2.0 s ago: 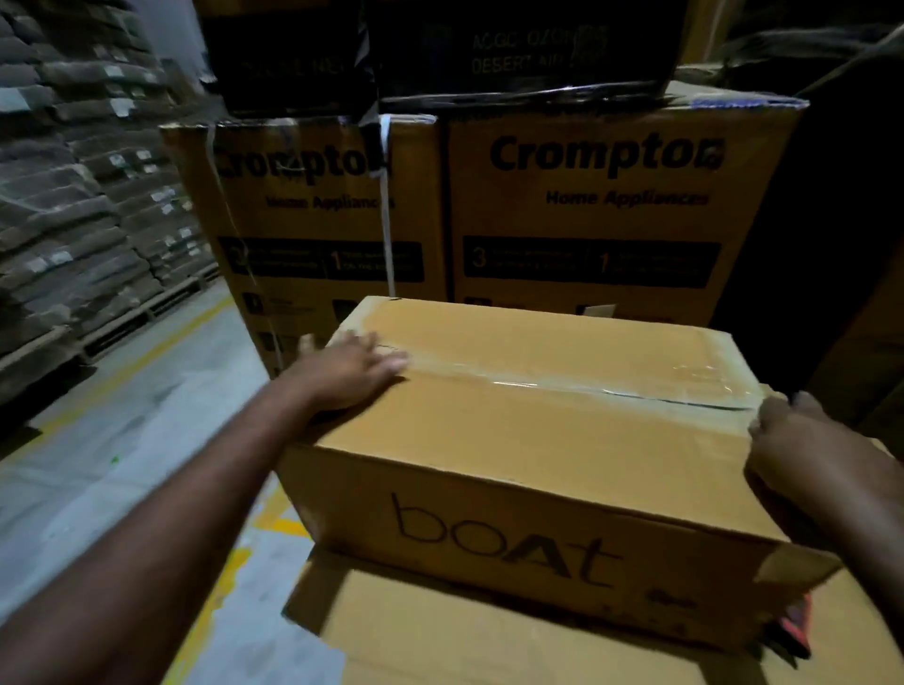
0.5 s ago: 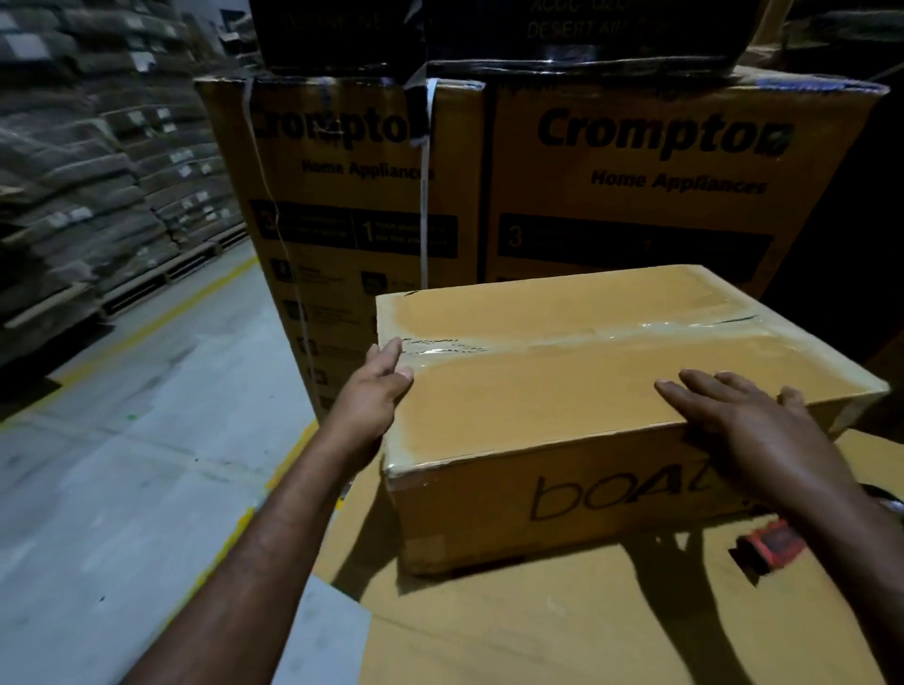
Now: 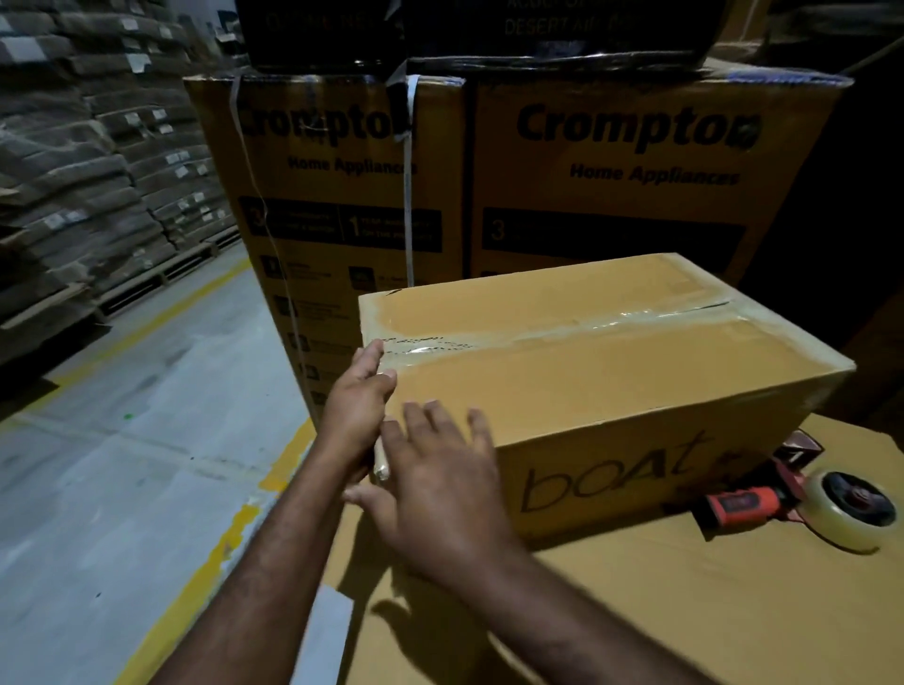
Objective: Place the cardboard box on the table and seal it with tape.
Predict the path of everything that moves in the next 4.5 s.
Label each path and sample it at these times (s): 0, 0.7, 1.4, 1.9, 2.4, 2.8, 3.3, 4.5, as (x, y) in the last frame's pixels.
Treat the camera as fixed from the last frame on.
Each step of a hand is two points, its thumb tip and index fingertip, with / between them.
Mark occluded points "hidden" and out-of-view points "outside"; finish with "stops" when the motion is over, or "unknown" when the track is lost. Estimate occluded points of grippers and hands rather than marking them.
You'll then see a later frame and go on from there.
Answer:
brown boAt cardboard box: (593, 395) (579, 393) (568, 386) (563, 404) (444, 394) (471, 425) (492, 477) outside
left hand: (389, 373)/(379, 341) (363, 303)/(372, 300) (396, 348)/(356, 321) (384, 295)/(388, 308) (312, 309)/(330, 316) (342, 368)/(359, 371) (341, 406)/(363, 407) (354, 496)/(369, 408)
right hand: (347, 483)/(387, 428) (372, 475)/(377, 432) (393, 459)/(382, 433) (474, 471)/(588, 439) (419, 464)/(551, 395) (522, 550)/(542, 535) (521, 684)/(637, 601) unknown

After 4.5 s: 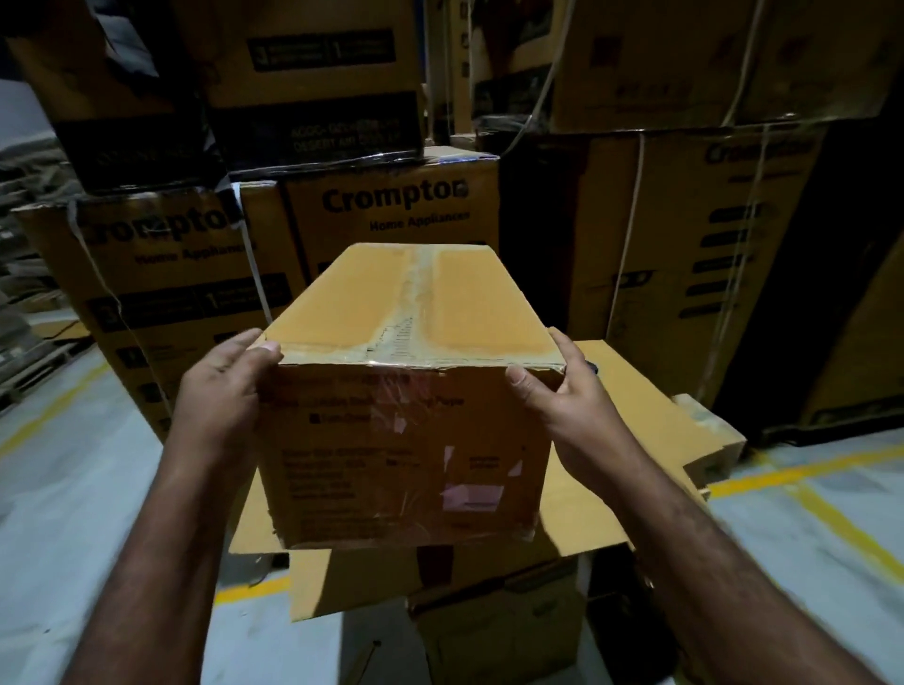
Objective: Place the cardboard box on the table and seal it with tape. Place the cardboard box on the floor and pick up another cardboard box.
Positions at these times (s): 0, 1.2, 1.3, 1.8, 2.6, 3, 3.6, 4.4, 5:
brown boAt cardboard box: (410, 395) outside outside outside (883, 576) (838, 577) (805, 572) (903, 582) hidden
left hand: (266, 339)/(264, 321) (789, 359)/(799, 362) (813, 375)/(829, 386) outside (883, 684)/(847, 640) outside/(818, 671) outside (849, 656)/(794, 637) outside
right hand: (507, 364)/(545, 313) outside outside outside outside outside outside (864, 613)/(849, 619) outside

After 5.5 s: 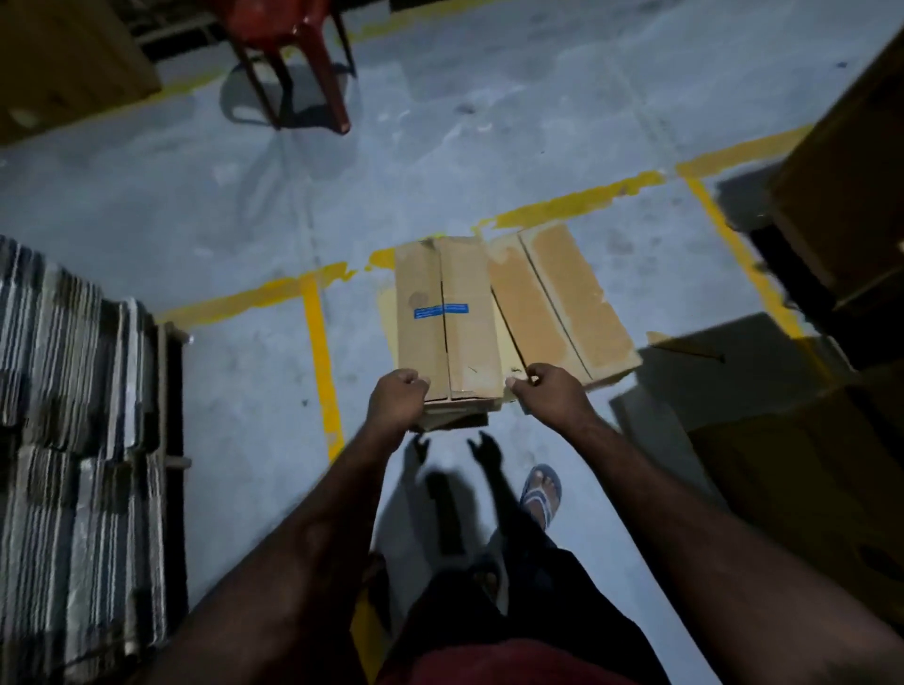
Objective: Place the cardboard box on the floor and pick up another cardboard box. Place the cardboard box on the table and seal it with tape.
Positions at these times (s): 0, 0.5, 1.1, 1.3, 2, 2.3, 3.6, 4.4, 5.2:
cardboard box with blue label: (446, 328) (445, 318) (463, 290) (492, 225) outside outside outside outside outside
left hand: (431, 377)/(426, 394) (428, 375)/(406, 375) (447, 328)/(413, 321) (460, 266)/(428, 260) outside outside outside outside unknown
right hand: (507, 379)/(527, 372) (483, 371)/(506, 369) (492, 327)/(512, 330) (521, 267)/(544, 246) unknown

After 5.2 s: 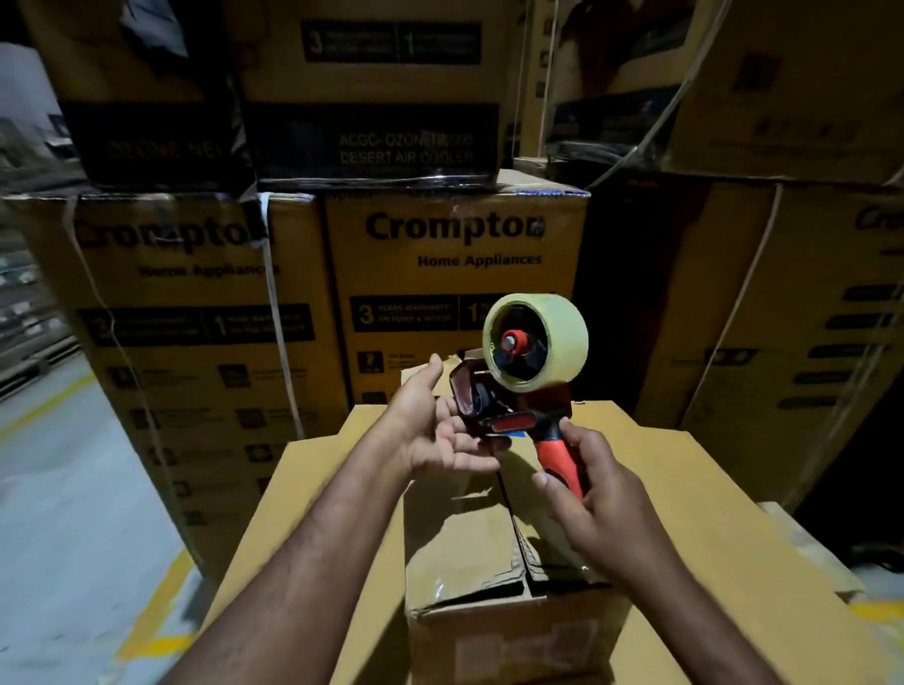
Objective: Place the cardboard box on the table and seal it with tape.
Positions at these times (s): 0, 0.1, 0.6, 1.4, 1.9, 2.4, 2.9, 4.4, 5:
red tape dispenser with tape roll: (523, 388) (520, 381) (535, 385) (487, 335) (486, 326) (485, 311) (492, 298) (472, 357) (475, 357)
left hand: (440, 359)/(493, 409) (445, 359)/(492, 412) (490, 399)/(507, 407) (453, 327)/(451, 339) (446, 302)/(464, 360) (461, 355)/(468, 373) (458, 356)/(468, 357) (456, 359)/(460, 356) (461, 359)/(456, 360)
right hand: (534, 475)/(558, 420) (534, 475)/(559, 415) (549, 480)/(569, 422) (477, 396)/(507, 356) (471, 380)/(503, 347) (469, 372)/(499, 332) (476, 363)/(510, 321) (468, 406)/(490, 371) (470, 399)/(491, 363)

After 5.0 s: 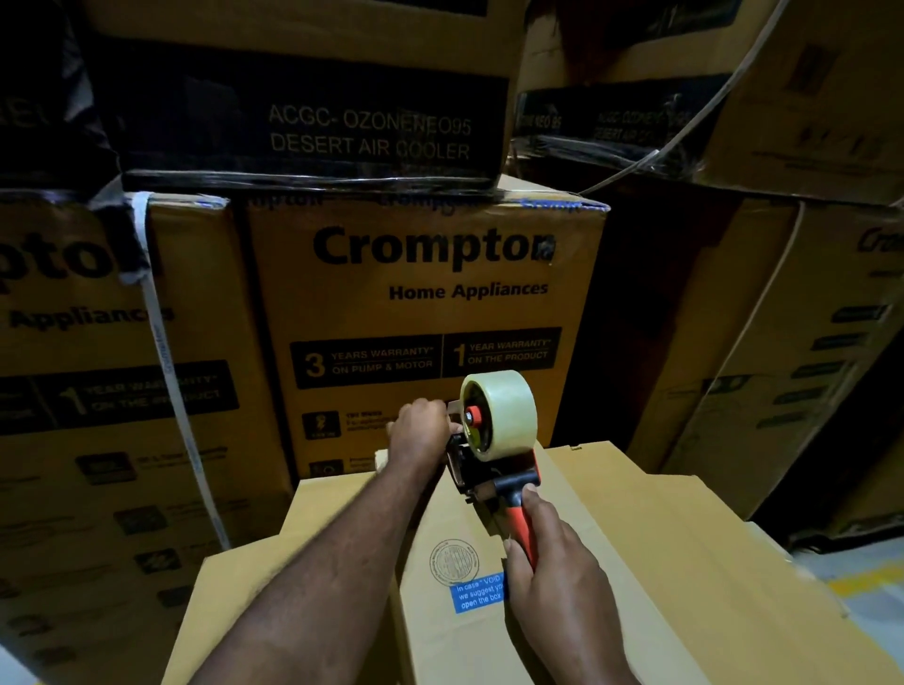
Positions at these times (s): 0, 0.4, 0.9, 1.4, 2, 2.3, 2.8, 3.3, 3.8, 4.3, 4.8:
red tape dispenser with tape roll: (497, 449) (487, 447) (503, 480) (516, 502) (593, 623) (584, 626) outside outside outside outside outside
left hand: (453, 424)/(445, 425) (451, 446)/(436, 463) (459, 434)/(444, 456) (467, 487)/(491, 459) (506, 490)/(499, 449) (534, 572)/(515, 487) (531, 570)/(511, 489) (565, 650)/(574, 584) outside/(629, 657) outside/(625, 677) outside
right hand: (504, 527)/(529, 465) (494, 529)/(515, 470) (526, 570)/(536, 516) (536, 608)/(549, 535) outside/(645, 662) outside/(634, 662) outside outside outside outside unknown

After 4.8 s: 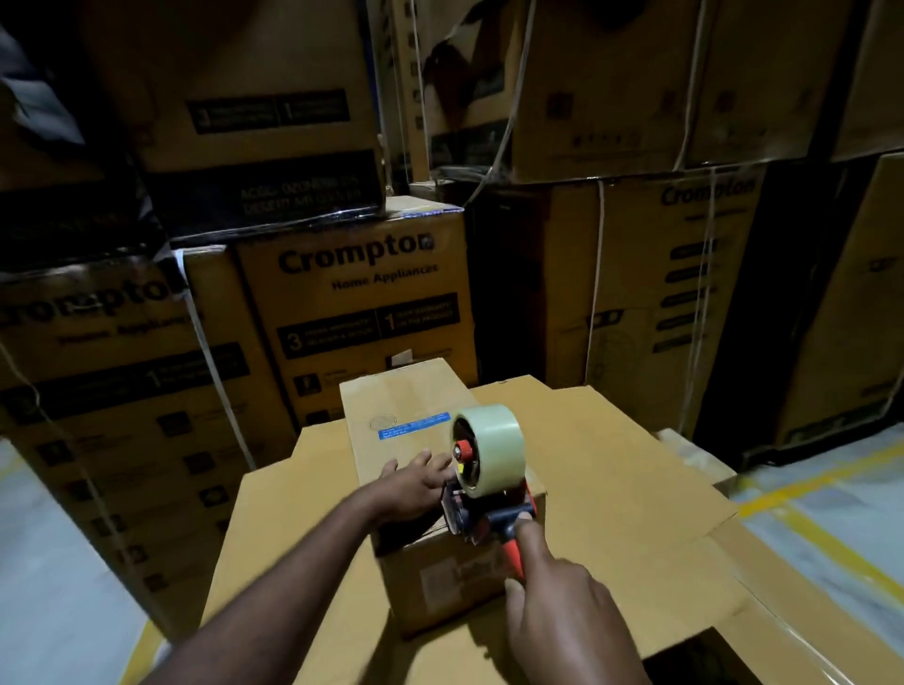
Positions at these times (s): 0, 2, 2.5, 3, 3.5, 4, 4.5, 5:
red tape dispenser with tape roll: (489, 483) hidden hidden hidden (481, 570) (495, 569) (548, 506) (547, 451)

